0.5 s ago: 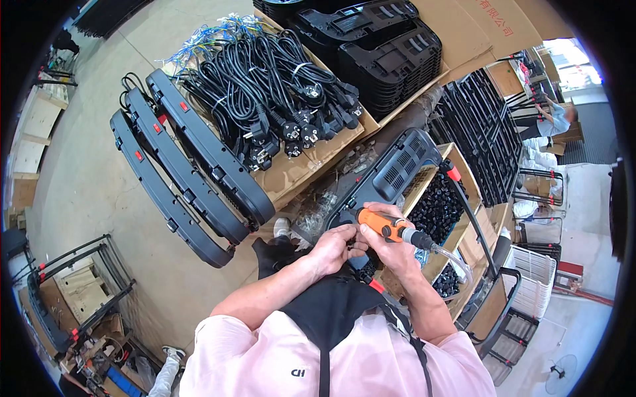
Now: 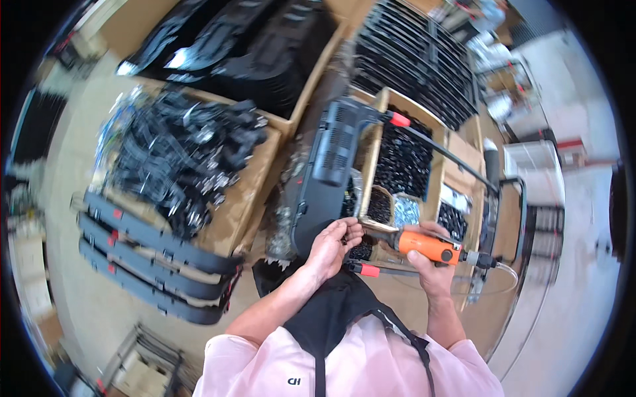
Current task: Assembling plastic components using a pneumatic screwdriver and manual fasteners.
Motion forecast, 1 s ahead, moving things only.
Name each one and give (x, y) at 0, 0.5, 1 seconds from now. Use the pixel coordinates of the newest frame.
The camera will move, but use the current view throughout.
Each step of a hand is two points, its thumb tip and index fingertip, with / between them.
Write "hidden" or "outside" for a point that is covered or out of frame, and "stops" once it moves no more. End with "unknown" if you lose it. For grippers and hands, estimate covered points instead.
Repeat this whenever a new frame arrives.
orange pneumatic screwdriver: (427, 246) (429, 322) (387, 257)
left hand: (343, 222)/(356, 221) (391, 210)/(388, 205) (380, 263)/(358, 263)
right hand: (408, 258)/(423, 227) (423, 320)/(431, 308) (393, 256)/(386, 255)

